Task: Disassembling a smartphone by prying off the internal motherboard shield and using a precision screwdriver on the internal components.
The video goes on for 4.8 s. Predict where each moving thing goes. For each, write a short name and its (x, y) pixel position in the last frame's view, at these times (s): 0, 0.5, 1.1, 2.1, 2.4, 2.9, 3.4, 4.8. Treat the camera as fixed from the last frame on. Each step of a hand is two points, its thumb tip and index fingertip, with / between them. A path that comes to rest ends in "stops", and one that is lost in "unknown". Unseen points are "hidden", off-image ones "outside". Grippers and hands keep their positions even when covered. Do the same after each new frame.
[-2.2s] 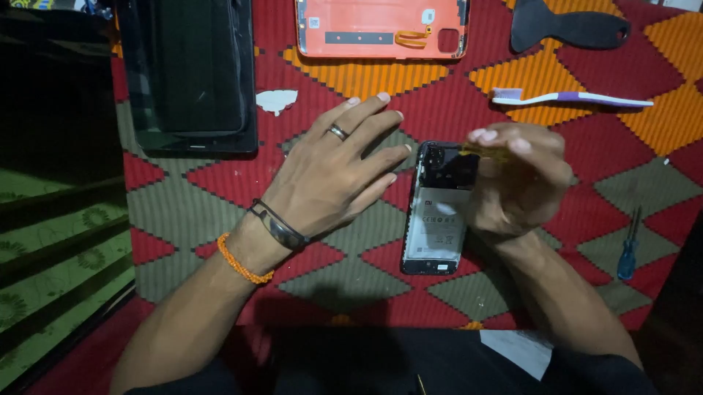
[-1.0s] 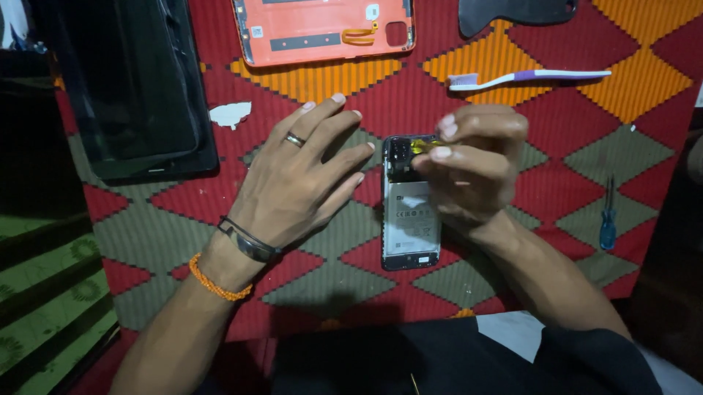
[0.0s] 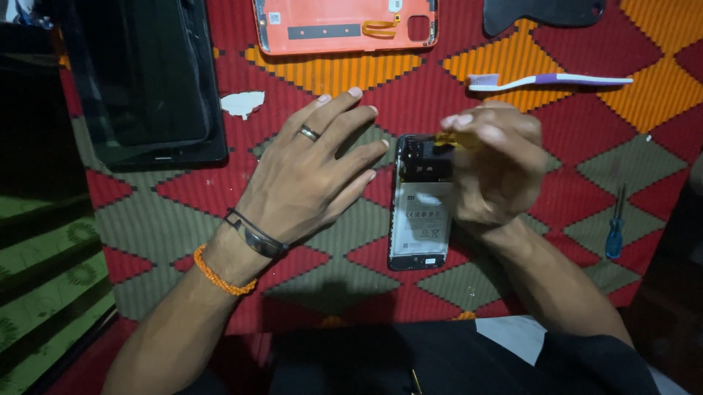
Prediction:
yellow-handled screwdriver: (448, 139) (446, 143) (445, 144) (579, 153) (576, 162) (543, 238) (499, 262) hidden
left hand: (372, 171)/(380, 141) (372, 172)/(381, 143) (372, 170)/(380, 141) (384, 171)/(393, 140) (390, 169)/(394, 141) (489, 243)/(490, 228) (458, 241)/(456, 234) (414, 167)/(435, 140)
right hand: (456, 148)/(484, 136) (457, 155)/(469, 144) (440, 152)/(471, 149) (597, 133)/(640, 106) (580, 144)/(615, 120) (520, 215)/(570, 201) (467, 250)/(473, 225) (467, 196)/(464, 140)

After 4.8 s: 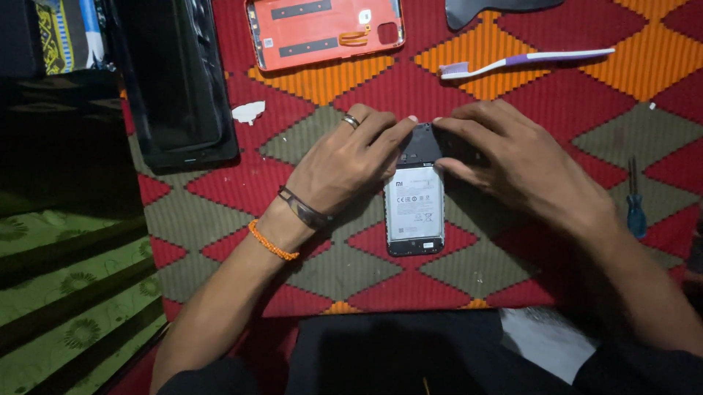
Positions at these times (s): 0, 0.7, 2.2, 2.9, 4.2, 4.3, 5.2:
black motherboard shield: (418, 144) (415, 144) (415, 145) (419, 138) (377, 144) (351, 154) (350, 165)
left hand: (396, 149)/(407, 119) (404, 167)/(408, 116) (411, 159)/(410, 127) (404, 150)/(400, 120) (366, 176)/(358, 133) (339, 186)/(330, 149) (328, 188)/(328, 166)
right hand: (452, 173)/(441, 120) (444, 167)/(443, 125) (425, 156)/(441, 126) (442, 140)/(457, 129) (494, 138)/(494, 126) (505, 128)/(500, 123) (373, 169)/(370, 151)

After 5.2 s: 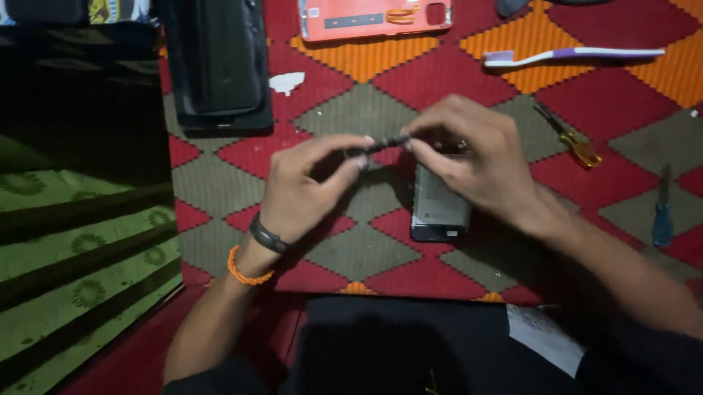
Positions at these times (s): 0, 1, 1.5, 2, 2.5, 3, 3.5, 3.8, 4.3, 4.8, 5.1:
black motherboard shield: (384, 144) (337, 115) (349, 118) (425, 85) (442, 79) (443, 74) (442, 76) (421, 85) (371, 92) (373, 93) (399, 65)
left hand: (365, 163)/(368, 141) (321, 129)/(324, 114) (334, 134)/(335, 117) (360, 143)/(356, 122) (373, 125)/(366, 128) (371, 133)/(364, 123) (353, 110)/(349, 102) (346, 104)/(349, 86) (338, 107)/(338, 84) (341, 109)/(341, 86) (330, 98)/(332, 78)
right hand: (410, 148)/(410, 130) (374, 110)/(366, 94) (380, 119)/(371, 74) (447, 84)/(454, 57) (462, 80)/(470, 54) (462, 76)/(470, 50) (463, 74)/(471, 48) (436, 80)/(441, 58) (389, 87)/(392, 65) (389, 95)/(392, 69) (419, 63)/(423, 37)

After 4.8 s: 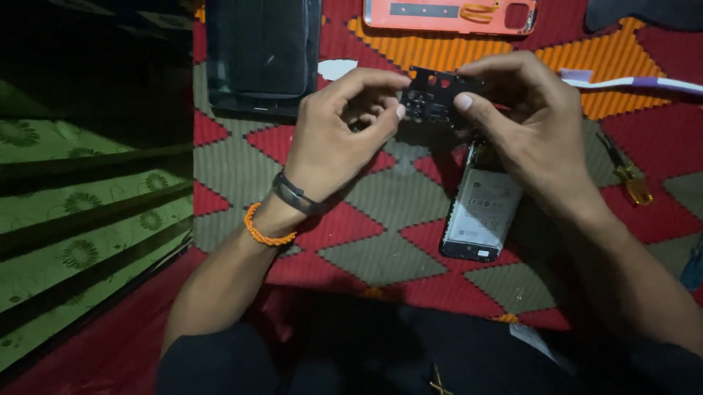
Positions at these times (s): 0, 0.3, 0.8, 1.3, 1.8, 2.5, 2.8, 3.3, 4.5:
black motherboard shield: (440, 98) (478, 70) (439, 99) (451, 103) (432, 119) (436, 131) (437, 135) (439, 130) (432, 119)
left hand: (400, 109)/(407, 85) (392, 97)/(400, 74) (405, 119)/(396, 113) (379, 120)/(393, 102) (400, 103)/(409, 91) (406, 116)/(407, 112) (406, 117)/(407, 112) (405, 118)/(412, 108) (417, 135)/(422, 89)
right hand: (458, 102)/(467, 74) (503, 72)/(514, 43) (455, 106)/(467, 78) (469, 104)/(475, 78) (451, 123)/(454, 95) (456, 131)/(454, 108) (455, 134)/(454, 111) (461, 131)/(459, 106) (468, 108)/(456, 84)

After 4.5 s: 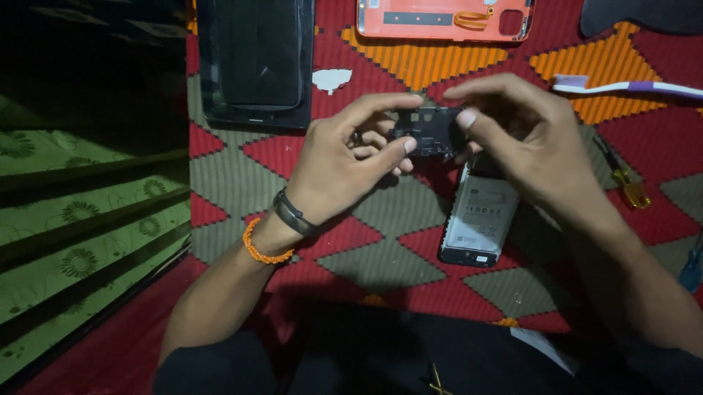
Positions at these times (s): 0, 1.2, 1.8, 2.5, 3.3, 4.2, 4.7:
black motherboard shield: (426, 132) (426, 123) (423, 138) (403, 147) (352, 99) (348, 89) (345, 85)
left hand: (412, 148)/(416, 102) (402, 137)/(407, 93) (400, 152)/(408, 110) (375, 154)/(392, 117) (323, 110)/(328, 66) (316, 105)/(317, 58) (313, 99)/(314, 54)
right hand: (462, 121)/(450, 97) (467, 111)/(464, 95) (455, 119)/(460, 112) (438, 134)/(431, 130) (453, 126)/(459, 107) (429, 94)/(434, 82) (439, 109)/(437, 90)

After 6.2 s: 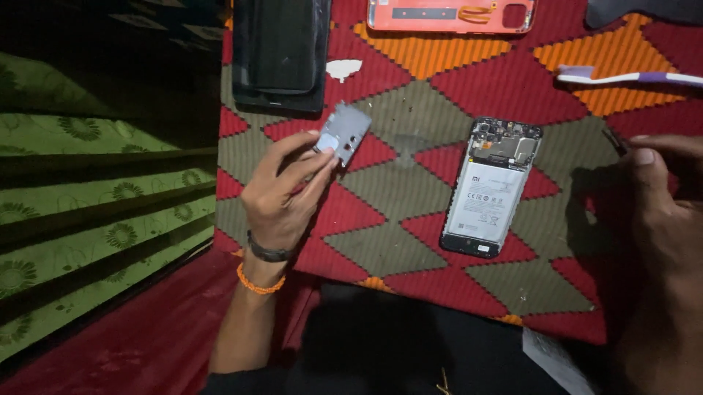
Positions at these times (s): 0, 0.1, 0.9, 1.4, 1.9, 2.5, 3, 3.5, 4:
yellow-handled screwdriver: (631, 158) (631, 158) (641, 172) (684, 162) outside (695, 153) (569, 256) (538, 260) (532, 258)
black motherboard shield: (343, 133) (344, 117) (384, 89) stops
opened smartphone with exposed battery: (491, 188) (491, 188) (491, 188) (490, 186) (488, 185) (487, 163) stops
left hand: (335, 163)/(328, 148) (336, 150)/(327, 135) (436, 185)/(437, 141) (464, 260)/(512, 210) (473, 265)/(534, 225) (482, 243)/(526, 201) (469, 244)/(518, 185) (467, 233)/(521, 176) (461, 238)/(519, 177)
right hand: (649, 148)/(641, 145) (649, 145)/(638, 144) (665, 153)/(685, 144) (675, 157)/(695, 147) outside outside (583, 278)/(606, 269) (556, 286)/(561, 269) (534, 272)/(550, 266)

